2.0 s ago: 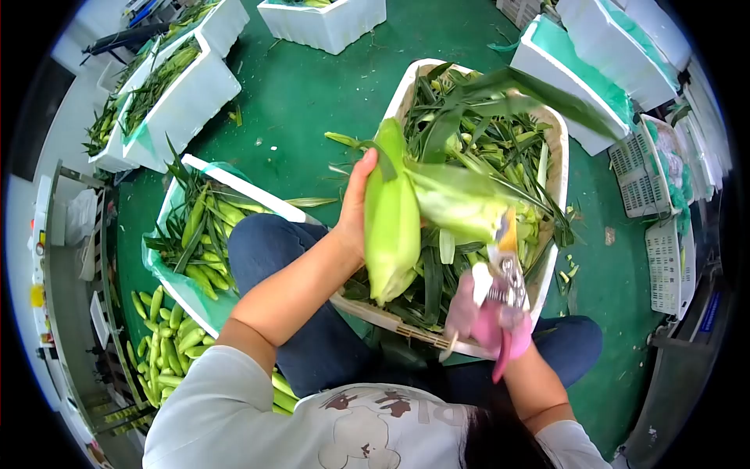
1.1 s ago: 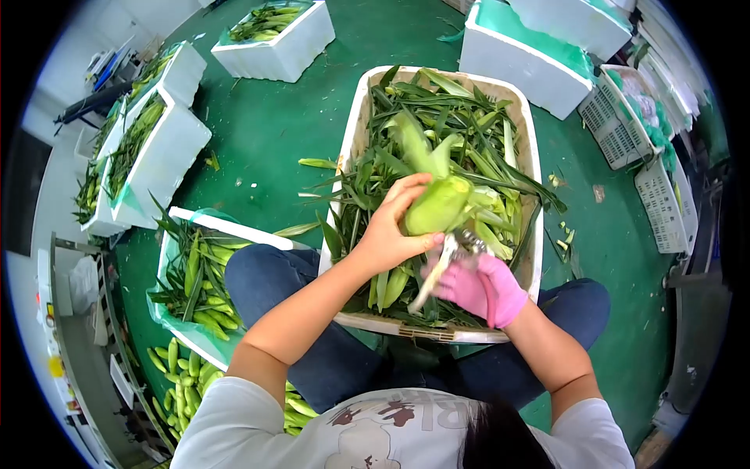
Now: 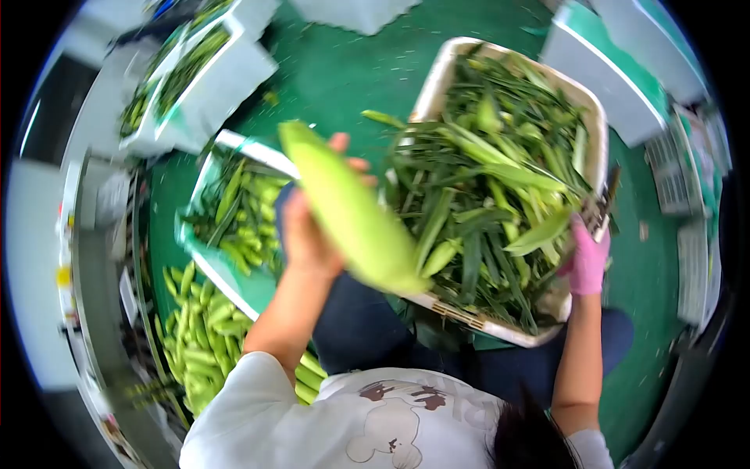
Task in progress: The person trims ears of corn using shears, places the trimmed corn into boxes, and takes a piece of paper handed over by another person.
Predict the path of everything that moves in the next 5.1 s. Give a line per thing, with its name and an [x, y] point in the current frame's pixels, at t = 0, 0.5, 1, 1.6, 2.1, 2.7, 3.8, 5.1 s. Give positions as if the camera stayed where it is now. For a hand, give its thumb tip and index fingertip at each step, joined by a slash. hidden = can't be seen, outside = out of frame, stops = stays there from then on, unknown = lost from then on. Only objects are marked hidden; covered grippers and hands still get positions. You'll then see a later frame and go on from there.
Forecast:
pruning shears: [598, 211] [529, 210] [528, 246] [518, 214] [595, 214] [575, 230] [567, 239] [591, 220]
ear of corn: hidden [283, 281] [280, 265] [227, 172] [545, 162] [524, 200] [498, 234] [495, 191]
left hand: [298, 192]/[341, 139] [169, 377]/[171, 366] [290, 266]/[275, 278] [222, 178]/[244, 160] [525, 198]/[520, 137] [502, 229]/[512, 175] [492, 146]/[516, 179] [497, 147]/[517, 173]
right hand: [577, 214]/[583, 204] [513, 228]/[515, 217] [510, 268]/[517, 252] [498, 233]/[503, 209] [579, 232]/[596, 192] [562, 253]/[583, 204] [562, 282]/[548, 245] [577, 234]/[598, 211]

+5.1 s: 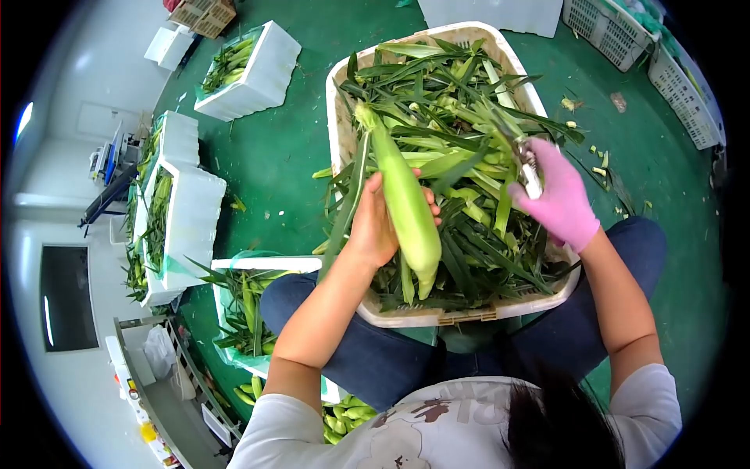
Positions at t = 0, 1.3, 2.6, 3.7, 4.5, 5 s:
pruning shears: [525, 162] [512, 186] [517, 196] [423, 100] [441, 224] [537, 163]
ear of corn: [405, 209] [444, 222] [460, 247] hidden hidden hidden
ear of corn: hidden hidden hidden hidden [254, 349] [421, 211]
left hand: [379, 171]/[421, 174] [451, 252]/[450, 200] [398, 249]/[452, 273] [284, 352]/[295, 351] [236, 355]/[251, 333] [379, 193]/[452, 182]
right hand: [517, 188]/[528, 146] [497, 218]/[484, 207] [503, 216]/[482, 188] [414, 138]/[435, 113] [429, 244]/[425, 218] [522, 214]/[507, 158]

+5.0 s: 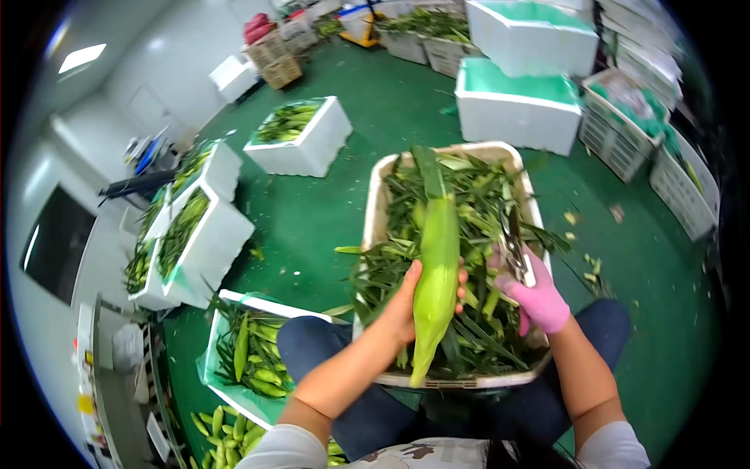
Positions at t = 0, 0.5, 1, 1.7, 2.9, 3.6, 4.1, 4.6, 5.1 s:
pruning shears: [517, 252] [475, 266] [484, 266] [489, 278] [469, 300] [447, 300] [417, 327] [444, 266] [414, 336]
ear of corn: [436, 276] [427, 299] [430, 277] [441, 277] [439, 279] [392, 266] [377, 276] [266, 413] hidden
left hand: [413, 256]/[459, 262] [422, 275]/[453, 287] [436, 282]/[435, 269] [428, 302]/[427, 262] [442, 291]/[437, 272] [394, 256]/[400, 250] [343, 246]/[381, 243] [236, 395]/[264, 372] [207, 446]/[209, 440]
right hand: [502, 284]/[498, 249] [477, 284]/[485, 245] [474, 277]/[473, 275] [484, 297]/[487, 275] [460, 313]/[449, 307] [438, 307]/[431, 300] [438, 344]/[407, 344] [457, 243]/[439, 251] [411, 337]/[415, 326]

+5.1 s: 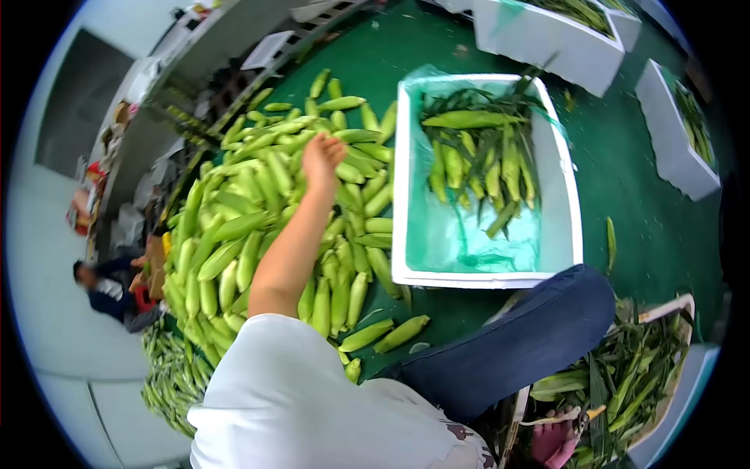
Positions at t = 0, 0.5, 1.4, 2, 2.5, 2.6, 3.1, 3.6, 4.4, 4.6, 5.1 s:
pruning shears: [571, 420] [552, 439] outside [582, 461] outside [592, 468] [592, 455] [608, 449] outside [621, 453] outside
ear of corn: [466, 120] [472, 124] [666, 394] [600, 412] [618, 415] [608, 425] [654, 391] [643, 393] [631, 389] [621, 404] [616, 429]
left hand: [315, 138]/[325, 134] [471, 136]/[469, 114] unknown
right hand: [576, 430]/[576, 410] [558, 450]/[549, 438] outside/[634, 458] outside/[585, 454] outside/[596, 460] outside/[595, 456] [590, 462]/[588, 441] [599, 449]/[606, 440] outside/[618, 462] [626, 464]/[629, 450] outside/[603, 457]

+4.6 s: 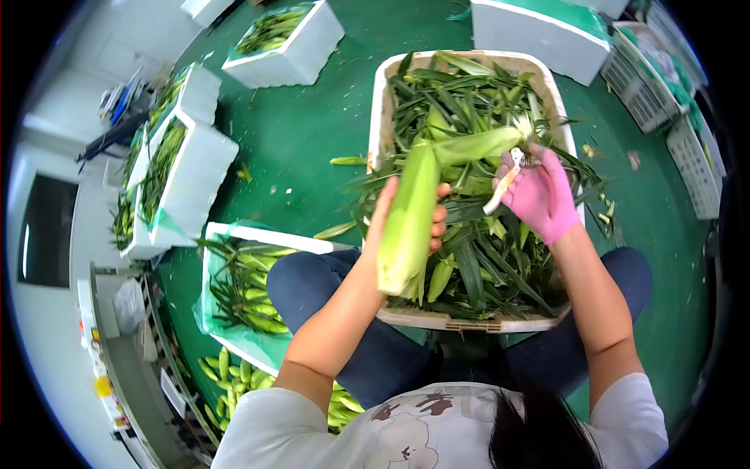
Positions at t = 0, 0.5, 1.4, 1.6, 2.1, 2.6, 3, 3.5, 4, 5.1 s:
pruning shears: [517, 166] [523, 217] [546, 223] [548, 213] [596, 210] [610, 201] [538, 281] [489, 211] [504, 134] hidden
ear of corn: [409, 220] [455, 214] [503, 241] [499, 244] [541, 211] [571, 248] [487, 282] [403, 278] [428, 281] [454, 312]
left hand: [390, 177]/[448, 190] [467, 244]/[458, 183] [488, 253]/[504, 217] [474, 209]/[488, 214] [547, 239]/[510, 247] [494, 208]/[514, 231] [470, 245]/[513, 283] [401, 324]/[410, 286] [415, 333]/[410, 278] [443, 354]/[449, 292]
right hand: [539, 147]/[516, 149] [531, 242]/[491, 226] [538, 255]/[525, 235] [541, 237]/[520, 219] [572, 230]/[567, 203] [605, 212]/[592, 192] [524, 305]/[510, 275] [466, 230]/[476, 192] [484, 146]/[490, 131] [416, 272]/[408, 248]

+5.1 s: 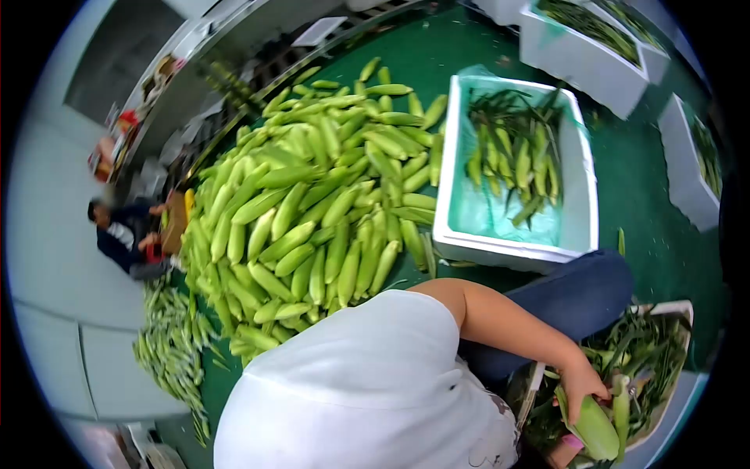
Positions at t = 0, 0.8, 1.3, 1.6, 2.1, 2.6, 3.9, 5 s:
pruning shears: hidden [598, 367] [544, 388] [631, 424] hidden hidden hidden [598, 421]
ear of corn: [592, 424] [528, 417] [527, 335] [311, 126] hidden hidden hidden hidden
green corn husk scraps: [621, 240] [621, 240] [621, 240] [621, 240] [621, 240] [621, 240] [608, 213] hidden
left hand: [565, 424]/[594, 412] [501, 407]/[501, 412] [505, 343]/[525, 339] [310, 125]/[316, 130] [546, 155]/[552, 149] [631, 304]/[635, 284] [610, 229]/[606, 224] [512, 181]/[507, 187]
right hand: [613, 387]/[618, 371] [564, 382]/[563, 360] [541, 405]/[536, 387] [639, 416]/[640, 409] [563, 376]/[580, 373] [521, 394]/[527, 385] [526, 384]/[534, 379] [617, 424]/[610, 408]

